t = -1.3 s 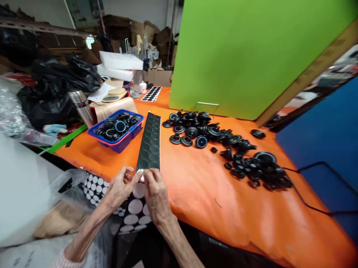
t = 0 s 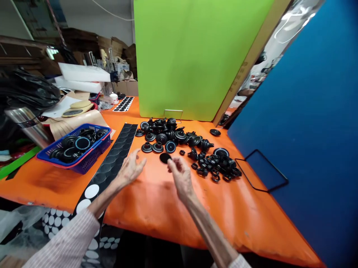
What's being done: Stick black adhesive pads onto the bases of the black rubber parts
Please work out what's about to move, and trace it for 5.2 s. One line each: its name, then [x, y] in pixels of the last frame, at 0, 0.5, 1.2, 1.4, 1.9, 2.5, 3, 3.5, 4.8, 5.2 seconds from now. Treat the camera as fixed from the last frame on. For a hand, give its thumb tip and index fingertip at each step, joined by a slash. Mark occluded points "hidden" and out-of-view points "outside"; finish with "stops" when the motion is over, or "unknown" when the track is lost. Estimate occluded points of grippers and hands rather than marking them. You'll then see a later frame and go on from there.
round black adhesive pad: [165, 158] hidden hidden hidden [176, 166] [172, 265] [173, 259] [151, 253] [148, 250] [143, 249]
round black rubber part: hidden hidden hidden hidden [157, 181] [141, 239] [145, 245] [148, 252] [147, 250] [143, 249]
pile of black rubber parts: [164, 136] [160, 135] [165, 145] [163, 149] [169, 145] stops
left hand: [147, 160]/[144, 156] [150, 132]/[147, 127] [156, 147]/[155, 152] [163, 160]/[159, 161] [157, 173]/[157, 173] [143, 233]/[146, 226] [144, 254]/[145, 226] [148, 266]/[151, 234] [147, 251]/[147, 233] [140, 249]/[142, 234]
right hand: [169, 160]/[168, 161] [163, 130]/[163, 119] [166, 143]/[164, 131] [168, 151]/[167, 139] [182, 172]/[181, 171] [180, 265]/[180, 250] [182, 262]/[182, 264] [163, 252]/[160, 257] [159, 250]/[158, 255] [152, 250]/[155, 246]

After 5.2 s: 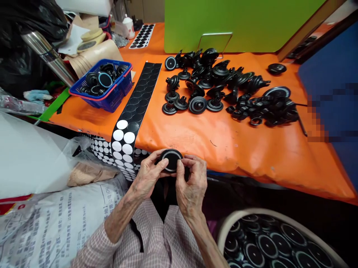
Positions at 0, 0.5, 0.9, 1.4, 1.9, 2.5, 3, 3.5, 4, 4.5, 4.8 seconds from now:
round black adhesive pad: [172, 160] [127, 118] hidden hidden hidden hidden hidden hidden hidden hidden hidden
round black rubber part: [172, 160] [127, 119] hidden hidden hidden hidden hidden hidden hidden hidden hidden
round black adhesive pad: hidden hidden hidden [137, 131] [140, 124] [167, 126] [192, 128] [190, 144] [178, 145] [176, 146] [174, 147]
round black rubber part: [169, 109] [169, 109] [169, 109] [169, 109] [169, 109] [169, 109] [171, 104] [169, 126] [173, 145] stops
left hand: [171, 158]/[170, 152] [127, 112]/[129, 111] [104, 101]/[103, 102] [128, 126]/[128, 124] [123, 125]/[122, 122] [165, 123]/[161, 120] [176, 104]/[177, 99] [168, 117]/[169, 122] [172, 147]/[176, 137] [173, 151]/[179, 137] [173, 151]/[178, 137]
right hand: [180, 162]/[182, 161] [128, 108]/[137, 119] [120, 101]/[121, 102] [132, 131]/[136, 126] [143, 124]/[141, 129] [168, 128]/[164, 129] [199, 129]/[196, 132] [199, 143]/[203, 136] [188, 144]/[185, 150] [185, 145]/[182, 150] [184, 146]/[181, 152]

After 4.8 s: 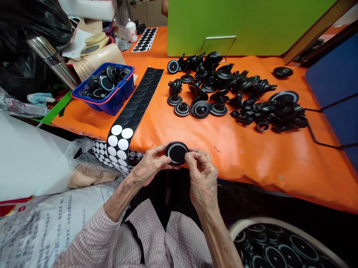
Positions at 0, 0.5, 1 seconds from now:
round black adhesive pad: [177, 153] [175, 153] [170, 152]
left hand: [176, 159]/[181, 144] [175, 153]/[175, 146] [171, 151]/[171, 145]
right hand: [188, 153]/[184, 159] [185, 155]/[184, 159] [179, 153]/[182, 155]

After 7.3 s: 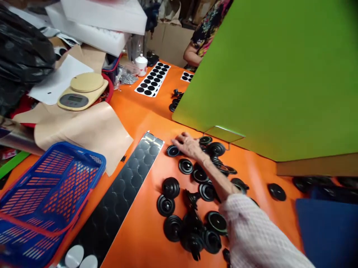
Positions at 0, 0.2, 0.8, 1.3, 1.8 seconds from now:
pile of black rubber parts: [197, 190] [202, 193] [198, 199] [197, 222] [196, 238]
right hand: [173, 139]/[175, 143] [165, 170]/[166, 165] [199, 159]/[195, 154] [197, 194]/[193, 194] [200, 211]/[196, 215]

